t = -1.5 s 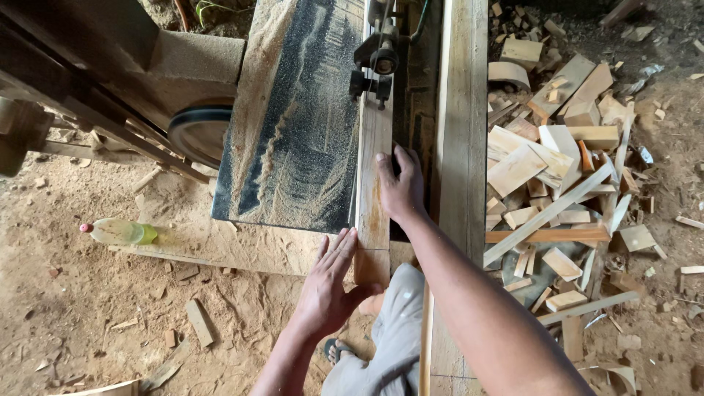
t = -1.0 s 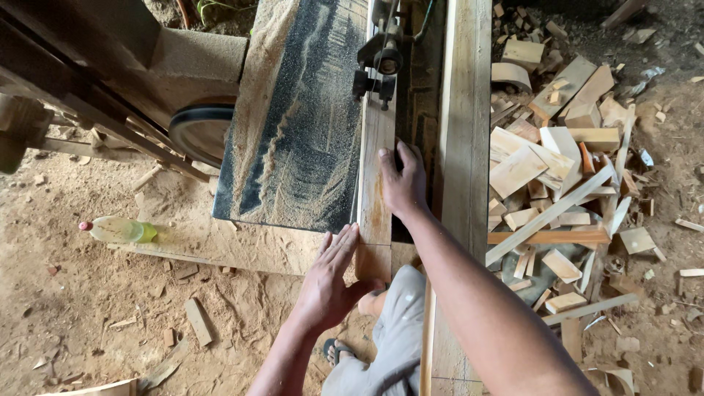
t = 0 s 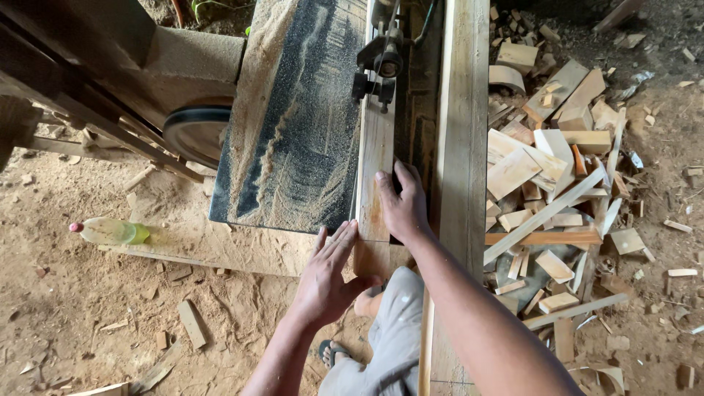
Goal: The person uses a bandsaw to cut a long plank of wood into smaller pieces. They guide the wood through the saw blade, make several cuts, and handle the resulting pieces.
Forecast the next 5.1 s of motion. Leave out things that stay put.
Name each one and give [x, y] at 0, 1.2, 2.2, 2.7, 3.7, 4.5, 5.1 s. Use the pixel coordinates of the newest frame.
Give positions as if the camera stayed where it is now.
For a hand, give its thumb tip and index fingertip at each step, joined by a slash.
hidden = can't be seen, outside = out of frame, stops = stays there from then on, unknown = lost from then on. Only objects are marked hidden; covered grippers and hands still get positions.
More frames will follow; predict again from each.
long pale wooden plank with a yellow stain: [376, 145] [377, 139] [379, 137] [378, 137] [380, 135] [378, 131] [377, 130]
left hand: [379, 282]/[352, 222] [378, 273]/[354, 215] [373, 266]/[356, 213] [373, 262]/[355, 209] [377, 253]/[359, 201] [377, 246]/[359, 196] [374, 245]/[358, 195]
right hand: [379, 172]/[388, 160] [381, 163]/[390, 152] [381, 185]/[389, 171] [379, 181]/[385, 170] [383, 173]/[388, 160] [382, 168]/[392, 154] [392, 239]/[388, 190]

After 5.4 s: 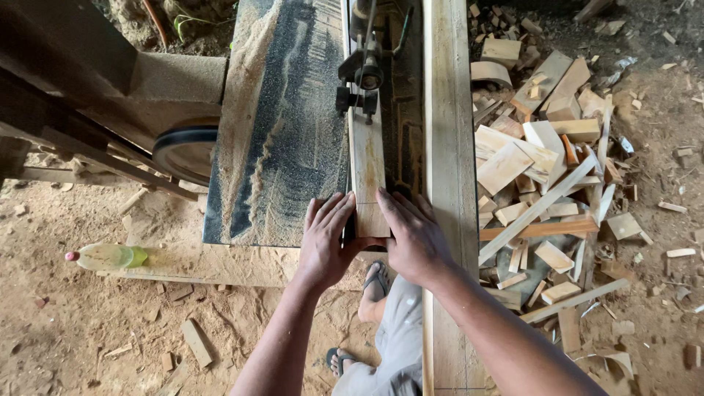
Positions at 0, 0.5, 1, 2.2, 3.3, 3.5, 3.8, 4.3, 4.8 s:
left hand: [369, 239]/[351, 195] [374, 241]/[350, 194] [371, 236]/[348, 195] [339, 239]/[340, 203] [309, 123]/[316, 113] [330, 105]/[330, 100] [343, 101]/[340, 79] [354, 103]/[346, 75] [355, 103]/[345, 74]
right hand: [385, 231]/[381, 188] [386, 232]/[381, 187] [392, 226]/[377, 183] [371, 226]/[371, 182] [361, 229]/[372, 178] [359, 230]/[374, 181] [361, 227]/[375, 179] [360, 223]/[374, 175] [359, 218]/[372, 170]

